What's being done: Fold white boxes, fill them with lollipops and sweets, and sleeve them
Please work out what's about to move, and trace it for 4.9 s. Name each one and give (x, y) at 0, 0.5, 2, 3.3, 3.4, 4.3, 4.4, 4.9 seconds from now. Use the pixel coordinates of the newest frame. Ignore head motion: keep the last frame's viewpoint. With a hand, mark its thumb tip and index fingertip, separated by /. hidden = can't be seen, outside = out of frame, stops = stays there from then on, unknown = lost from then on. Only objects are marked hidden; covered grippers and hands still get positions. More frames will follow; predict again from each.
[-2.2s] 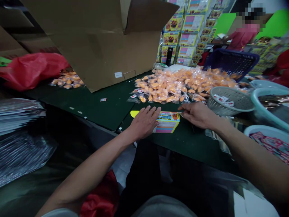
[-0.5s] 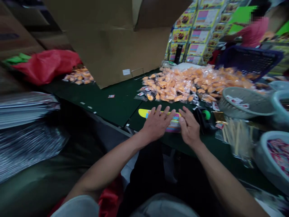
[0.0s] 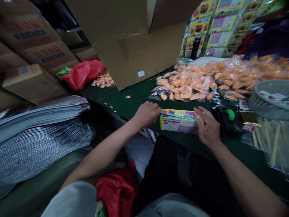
small yellow printed sweets box: (178, 121) (179, 120) (180, 121) (180, 121) (180, 121) (183, 120) (184, 120) (188, 123)
left hand: (154, 113)/(157, 111) (161, 109)/(162, 110) (164, 114)/(163, 110) (165, 122)/(165, 112) (164, 122)/(165, 111) (168, 123)/(172, 111) (168, 124)/(168, 108) (173, 128)/(165, 111)
right hand: (197, 116)/(194, 108) (196, 117)/(194, 108) (196, 117)/(192, 109) (193, 124)/(190, 113) (193, 123)/(190, 114) (194, 123)/(199, 107) (195, 123)/(202, 106) (179, 121)/(175, 114)

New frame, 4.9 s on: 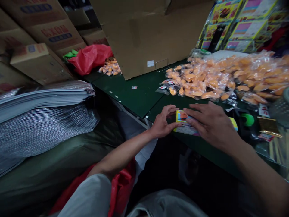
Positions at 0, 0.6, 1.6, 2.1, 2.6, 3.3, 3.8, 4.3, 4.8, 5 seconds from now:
small yellow printed sweets box: (201, 124) (202, 123) (195, 116) (198, 114) (199, 111) stops
black tape dispenser with green core: (244, 125) (244, 125) (244, 125) (244, 121) (255, 119) stops
left hand: (183, 126)/(176, 107) (183, 125)/(177, 107) (190, 115)/(203, 107) (191, 113)/(204, 106) (191, 111)/(207, 103) (192, 111)/(207, 103) (195, 111)/(209, 103) (193, 113)/(204, 106) stops
right hand: (191, 121)/(187, 112) (181, 124)/(176, 115) (209, 117)/(211, 107) (237, 128)/(264, 125) (249, 127)/(276, 125) (271, 128)/(275, 129) (263, 135)/(264, 137) (240, 138)/(241, 139) (233, 112)/(240, 110) (239, 103)/(246, 105)

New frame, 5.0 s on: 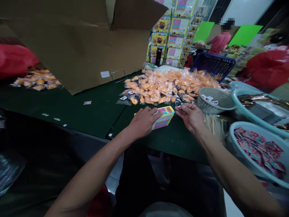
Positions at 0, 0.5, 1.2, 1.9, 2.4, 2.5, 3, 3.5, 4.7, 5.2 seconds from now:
left hand: (154, 120)/(163, 113) (158, 119)/(172, 109) (154, 121)/(161, 113) (156, 122)/(160, 117) (154, 121)/(156, 115) (154, 122)/(157, 115) (151, 118)/(156, 113) (153, 122)/(158, 111) (153, 121)/(160, 119) (153, 125)/(150, 106)
right hand: (181, 106)/(185, 106) (178, 107)/(181, 108) (167, 110)/(170, 110) (157, 115)/(164, 106) (158, 121)/(163, 114) (160, 121)/(165, 113) (163, 129)/(166, 121) (159, 119)/(167, 114) (158, 119)/(167, 120) (178, 120)/(177, 120)

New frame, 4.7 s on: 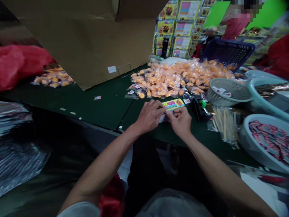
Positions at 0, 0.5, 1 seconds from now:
small yellow printed sweets box: (168, 110) (169, 111) (174, 122)
left hand: (162, 113)/(168, 111) (162, 117)/(158, 98) (162, 131)/(152, 115)
right hand: (166, 111)/(175, 112) (187, 112)/(186, 113) unknown

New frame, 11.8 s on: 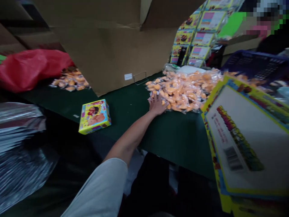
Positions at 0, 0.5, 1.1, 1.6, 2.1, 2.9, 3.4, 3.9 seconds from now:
flat white box blank with printed side: hidden (204, 156) (203, 166) (205, 167) (186, 145) (188, 140) (188, 141) (193, 144)
left hand: (168, 103)/(160, 94) (171, 157)/(185, 153) (195, 193)/(203, 187) (194, 194)/(198, 183) (175, 165)/(178, 158) (167, 146)/(163, 145) (176, 162)/(180, 152) (173, 171)/(173, 146)

